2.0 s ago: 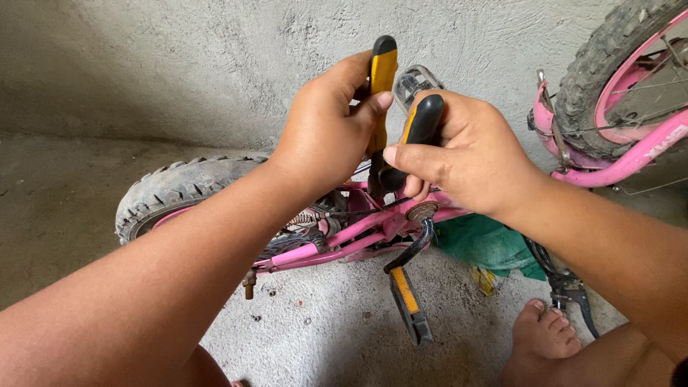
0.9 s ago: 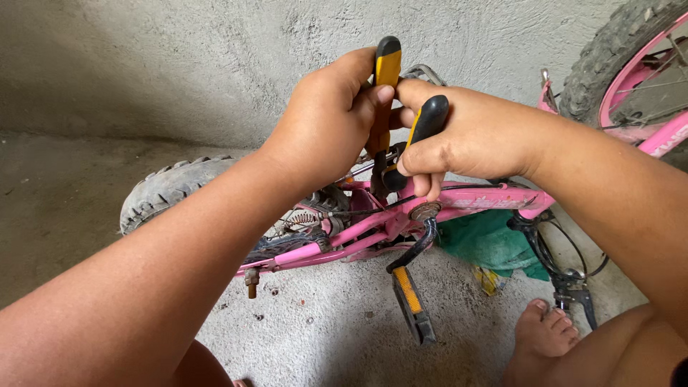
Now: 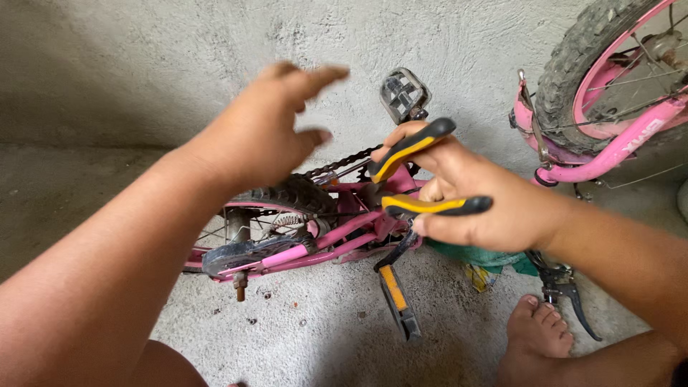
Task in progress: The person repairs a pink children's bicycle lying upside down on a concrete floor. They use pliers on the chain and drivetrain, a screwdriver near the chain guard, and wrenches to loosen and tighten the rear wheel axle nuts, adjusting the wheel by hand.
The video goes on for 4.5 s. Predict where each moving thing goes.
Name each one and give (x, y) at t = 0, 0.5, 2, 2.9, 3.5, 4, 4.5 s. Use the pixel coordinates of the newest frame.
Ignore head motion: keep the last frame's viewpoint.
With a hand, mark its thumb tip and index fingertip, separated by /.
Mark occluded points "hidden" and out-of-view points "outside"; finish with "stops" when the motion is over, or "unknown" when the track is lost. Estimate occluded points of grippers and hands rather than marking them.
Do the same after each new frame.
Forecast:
yellow and black pliers: (384, 172) (372, 139) (360, 137) (357, 140) (373, 144) (372, 164) (360, 143)
left hand: (331, 138)/(350, 67) (316, 202)/(309, 183) (320, 200)/(307, 185) (321, 203)/(308, 185) (323, 205)/(307, 186) (322, 204)/(305, 186) (325, 204)/(310, 183)
right hand: (421, 226)/(387, 143) (407, 140)/(373, 84) (382, 135)/(371, 94) (381, 139)/(352, 77) (422, 157)/(384, 75) (420, 207)/(384, 133) (403, 148)/(354, 60)

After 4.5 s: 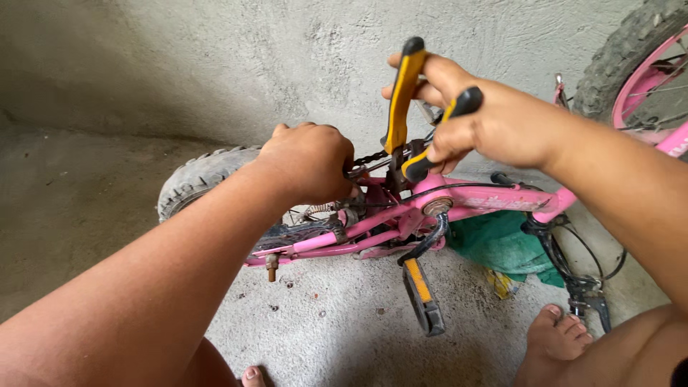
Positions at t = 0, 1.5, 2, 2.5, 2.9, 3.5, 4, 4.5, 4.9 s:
yellow and black pliers: (394, 141) (391, 142) (394, 146) (390, 144) (384, 141) (390, 142) (387, 145) (415, 170) (388, 142)
left hand: (355, 199)/(341, 179) (350, 199)/(339, 182) (400, 135)/(393, 108) (389, 121)/(387, 112) (375, 120)/(377, 117) (387, 130)/(383, 121) (378, 130)/(378, 118) (344, 158)/(332, 147) (342, 152)/(322, 146)
right hand: (438, 148)/(394, 60) (413, 156)/(383, 64) (419, 161)/(383, 59) (423, 164)/(404, 58) (402, 156)/(375, 61) (396, 158)/(379, 57) (391, 159)/(374, 83) (455, 219)/(437, 127) (424, 148)/(393, 30)

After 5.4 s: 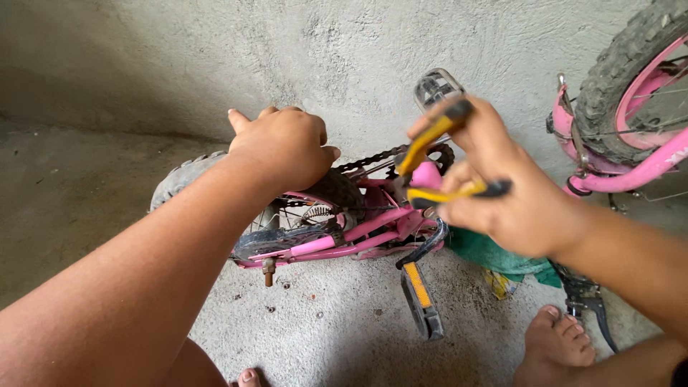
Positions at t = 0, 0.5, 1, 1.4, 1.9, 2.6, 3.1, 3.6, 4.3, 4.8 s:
yellow and black pliers: (409, 162) (395, 141) (424, 165) (395, 147) (419, 169) (383, 159) (402, 152) (393, 141) stops
left hand: (334, 156)/(317, 148) (334, 155)/(318, 148) (333, 154)/(318, 148) (332, 154)/(318, 146) (332, 157)/(317, 150) (333, 156)/(318, 148) (367, 154)/(366, 114) (398, 132)/(389, 121) (390, 132)/(386, 121) (391, 128)/(384, 122)
right hand: (446, 212)/(433, 116) (425, 157)/(416, 29) (479, 216)/(472, 110) (432, 172)/(403, 58) (474, 223)/(460, 118) (413, 192)/(383, 92) (451, 176)/(427, 63) (422, 153)/(399, 46) (409, 146)/(388, 46) (400, 157)/(371, 81)

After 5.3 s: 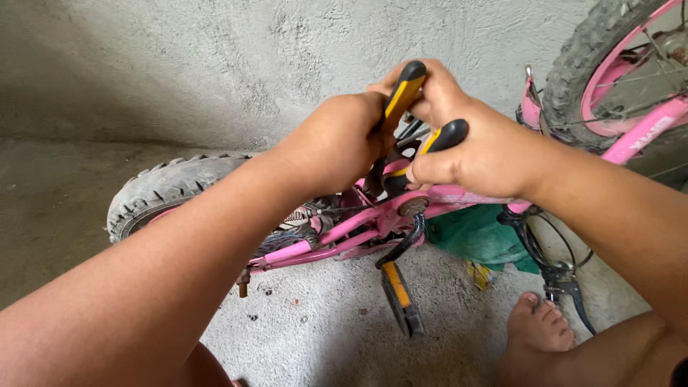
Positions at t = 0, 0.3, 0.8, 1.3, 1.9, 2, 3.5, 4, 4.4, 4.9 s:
yellow and black pliers: (385, 149) (375, 139) (373, 135) (389, 152) (371, 134) (374, 134) (396, 161) (384, 147) stops
left hand: (382, 140)/(381, 133) (377, 117)/(376, 112) (369, 122)/(368, 116) (388, 144)/(389, 133) (373, 111)/(372, 107) (372, 113)/(371, 110) (401, 156)/(404, 134) (391, 132)/(400, 108) (384, 123)/(392, 111) (384, 131)/(388, 119)
right hand: (409, 171)/(380, 69) (412, 157)/(394, 52) (380, 145)/(363, 68) (428, 180)/(394, 75) (392, 136)/(369, 41) (397, 141)/(380, 57) (437, 190)/(414, 99) (421, 168)/(384, 44) (413, 156)/(371, 44) (408, 163)/(365, 48)

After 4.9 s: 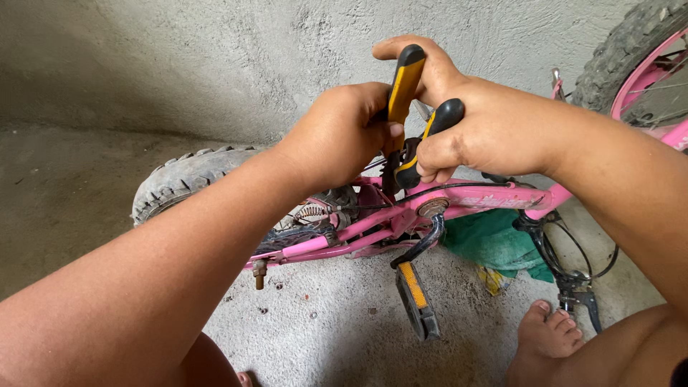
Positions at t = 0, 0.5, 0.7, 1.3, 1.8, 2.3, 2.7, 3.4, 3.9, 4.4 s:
yellow and black pliers: (394, 144) (393, 143) (387, 135) (388, 140) (410, 166) (387, 136) (409, 163) (385, 135) (416, 169) (388, 133)
left hand: (397, 130)/(402, 118) (398, 124)/(397, 119) (391, 115)/(393, 103) (391, 121)/(393, 116) (412, 168)/(416, 148) (389, 120)/(397, 106) (412, 164)/(418, 146) (382, 113)/(380, 108) (420, 163)/(420, 143) (384, 93)/(372, 87)
right hand: (422, 162)/(384, 45) (425, 161)/(399, 33) (427, 156)/(413, 34) (417, 152)/(401, 53) (448, 213)/(437, 101) (405, 144)/(393, 53) (443, 212)/(427, 112) (403, 143)/(383, 72) (442, 216)/(431, 122) (422, 138)/(436, 143)

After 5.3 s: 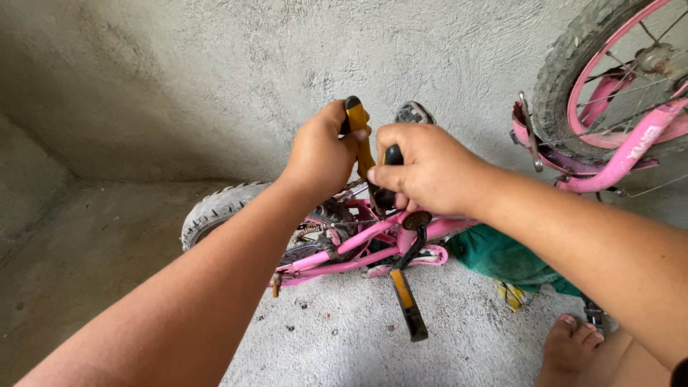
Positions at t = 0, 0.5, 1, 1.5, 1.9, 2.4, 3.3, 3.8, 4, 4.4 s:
yellow and black pliers: (368, 166) (380, 176) (393, 187) (405, 179) (412, 170) (415, 170) stops
left hand: (361, 130)/(358, 121) (372, 155)/(377, 149) (386, 181)/(407, 150) (422, 151)/(429, 137) (433, 135)/(443, 119) (433, 135)/(444, 114) (438, 137)/(448, 116) (439, 139)/(449, 118) (436, 137)/(446, 124) (431, 131)/(440, 125)
right hand: (370, 176)/(383, 176) (393, 198)/(405, 188) (429, 226)/(438, 216) (444, 167)/(448, 166) (449, 155)/(461, 156) (456, 157)/(461, 159) (461, 158)/(462, 162) (458, 157)/(458, 157) (459, 114)/(449, 139) (454, 108)/(454, 131)

